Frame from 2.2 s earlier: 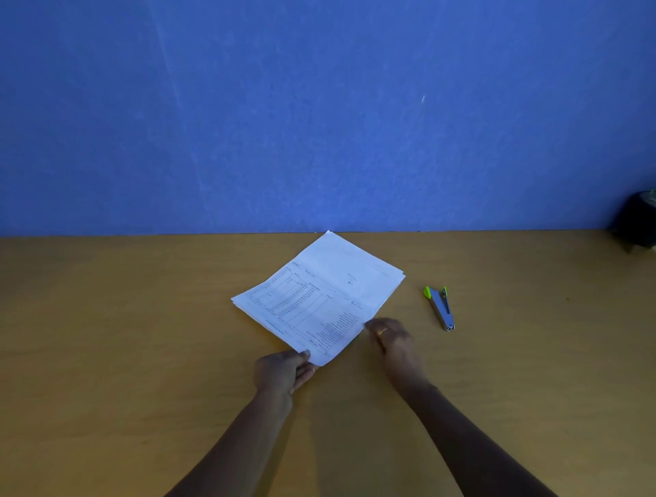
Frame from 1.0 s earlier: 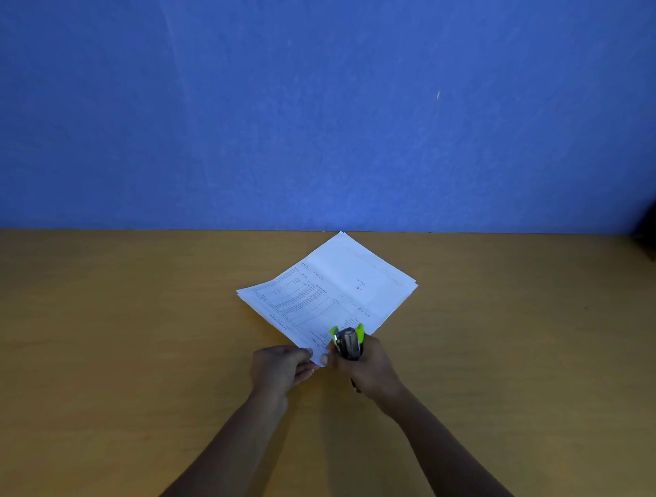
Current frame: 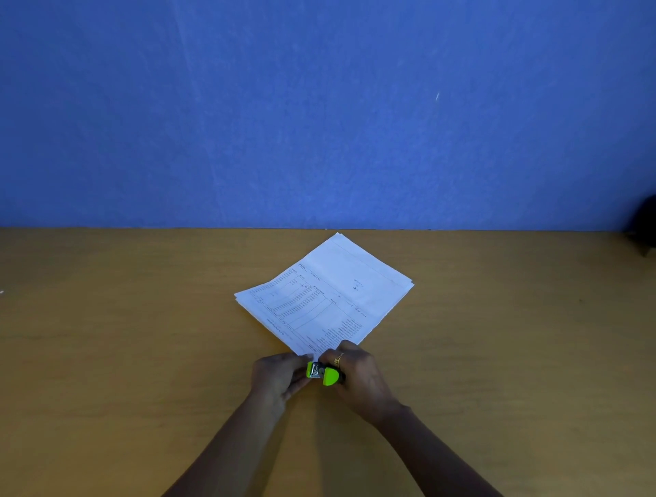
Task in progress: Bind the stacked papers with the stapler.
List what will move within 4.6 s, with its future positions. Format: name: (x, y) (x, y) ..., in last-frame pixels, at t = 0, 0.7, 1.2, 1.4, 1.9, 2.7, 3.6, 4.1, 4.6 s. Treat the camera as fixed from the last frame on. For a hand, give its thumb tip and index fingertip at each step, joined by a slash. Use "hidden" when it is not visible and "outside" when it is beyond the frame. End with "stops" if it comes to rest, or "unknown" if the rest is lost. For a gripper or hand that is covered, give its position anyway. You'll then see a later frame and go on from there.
stack of printed papers: (325, 296) (312, 293) stops
blue and green stapler: (326, 373) (334, 396) (330, 386) (332, 385) (325, 378) stops
left hand: (315, 357)/(309, 360) (310, 347)/(305, 346) (310, 348)/(306, 346) (311, 347)/(306, 346) (311, 347)/(305, 345) (314, 346)/(309, 346) (317, 335)/(319, 347) (338, 338)/(334, 350) (335, 337)/(332, 347)
right hand: (327, 369)/(315, 364) (336, 344)/(314, 374) (328, 339)/(307, 350) (332, 339)/(309, 352) (323, 335)/(304, 353) (317, 341)/(301, 352) (318, 341)/(307, 356) (319, 339)/(306, 360) (318, 341)/(312, 358)

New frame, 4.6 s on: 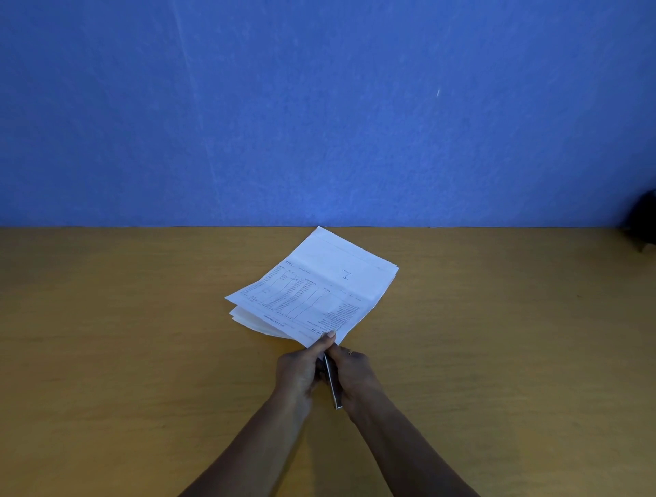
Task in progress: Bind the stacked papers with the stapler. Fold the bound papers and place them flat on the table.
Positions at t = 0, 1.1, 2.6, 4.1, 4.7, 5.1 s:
stack of printed papers: (315, 289) (314, 290) (311, 290) (312, 302) (300, 365) (270, 384)
blue and green stapler: (332, 379) (335, 379) (419, 312) (434, 334) stops
left hand: (338, 335)/(335, 345) (320, 323)/(326, 334) (304, 343)/(298, 339) (268, 285)/(269, 305) (281, 258)/(291, 263) (282, 240)/(291, 248)
right hand: (320, 339)/(315, 357) (319, 333)/(310, 348) (417, 321)/(423, 312) (275, 323)/(276, 322) (294, 246)/(291, 229) (304, 236)/(299, 252)

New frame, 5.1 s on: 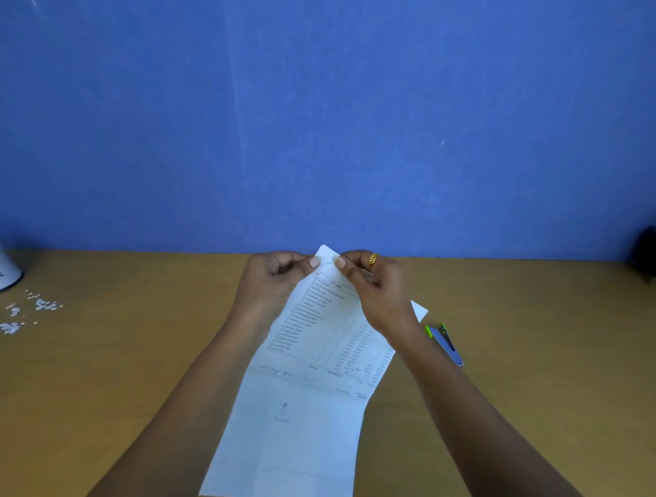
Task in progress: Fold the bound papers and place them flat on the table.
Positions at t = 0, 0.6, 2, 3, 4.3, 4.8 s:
stack of printed papers: (308, 374) (310, 374) (320, 370) (289, 336) (286, 322) (324, 293)
left hand: (319, 257)/(325, 264) (326, 254)/(332, 263) (340, 257)/(337, 273) (309, 258)/(313, 263) (300, 239)/(305, 245) (317, 258)/(319, 260)
right hand: (336, 255)/(332, 267) (336, 258)/(332, 263) (341, 269)/(336, 271) (326, 253)/(320, 265) (328, 278)/(324, 281) (343, 261)/(333, 257)

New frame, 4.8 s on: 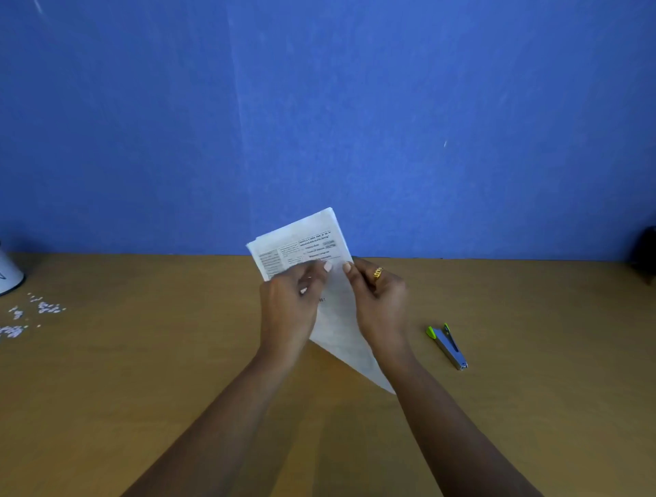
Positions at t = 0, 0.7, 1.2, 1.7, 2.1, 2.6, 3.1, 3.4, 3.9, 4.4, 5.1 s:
stack of printed papers: (330, 295) (321, 297) (327, 297) (330, 297) (325, 306) (315, 304) (315, 313) stops
blue and green stapler: (448, 346) (448, 346) (448, 346) (448, 346) (448, 346) (448, 346) (448, 346) (448, 346) (448, 346) (448, 346) (438, 338)
left hand: (324, 260)/(325, 263) (278, 251)/(293, 248) (276, 239)/(293, 239) (277, 252)/(283, 252) (282, 306)/(283, 290) (272, 297)/(273, 283) (279, 301)/(277, 292) (278, 307)/(270, 297) (300, 309)/(285, 291) (309, 317)/(295, 295) (311, 318)/(296, 297)
right hand: (349, 263)/(339, 259) (366, 287)/(353, 264) (375, 290)/(370, 282) (387, 297)/(380, 298) (388, 303)/(376, 299) (371, 304)/(360, 291) (361, 312)/(355, 303) (360, 316)/(360, 308) (335, 310)/(346, 296) (353, 314)/(359, 302) (436, 333)/(441, 322)

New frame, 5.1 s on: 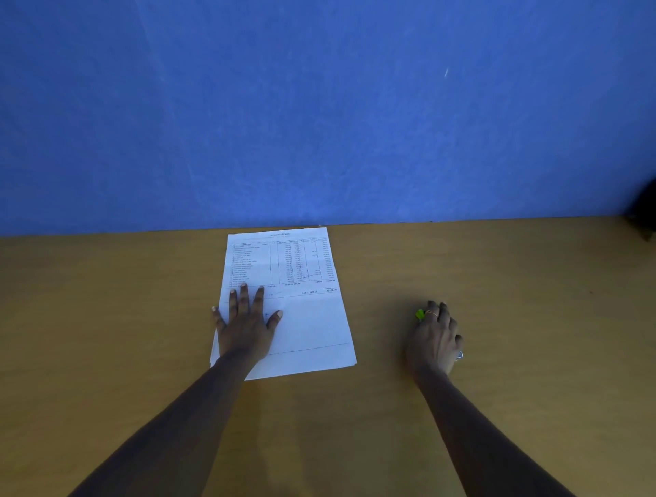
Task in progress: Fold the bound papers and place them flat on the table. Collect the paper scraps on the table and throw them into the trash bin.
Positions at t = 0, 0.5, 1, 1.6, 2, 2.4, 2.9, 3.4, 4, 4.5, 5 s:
blue and green stapler: (430, 323) (388, 286) (375, 286) (377, 287) (384, 300) (384, 300) hidden hidden hidden hidden hidden
left hand: (279, 308)/(259, 282) (277, 309)/(258, 282) (277, 309)/(258, 282) (276, 309)/(257, 282) (259, 319)/(238, 293) (175, 349)/(143, 323) outside outside outside outside outside
right hand: (429, 318)/(433, 303) (390, 288)/(395, 272) (379, 289)/(386, 274) (373, 295)/(386, 272) (346, 307)/(362, 283) (278, 318)/(288, 292) (76, 336)/(95, 311) outside outside outside outside

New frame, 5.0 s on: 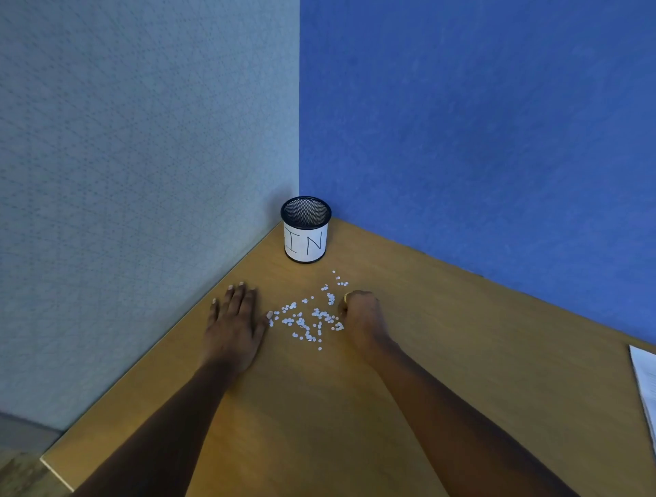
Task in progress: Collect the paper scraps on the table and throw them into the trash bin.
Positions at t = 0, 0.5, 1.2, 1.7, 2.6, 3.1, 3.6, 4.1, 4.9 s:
small white paper scraps: (322, 316) (311, 304) (311, 304) (311, 304) (316, 312) (345, 312) (315, 324) (317, 319) (322, 317)
left hand: (269, 310)/(251, 283) (266, 303)/(254, 277) (267, 302)/(253, 277) (253, 299)/(250, 280) stops
right hand: (352, 306)/(346, 308) (327, 230)/(330, 225) (321, 207)/(316, 204) (310, 271)/(299, 269) (327, 287)/(325, 276) (299, 307)/(314, 279) (322, 313)/(314, 293) (328, 299)/(318, 298) (318, 208)/(320, 205)

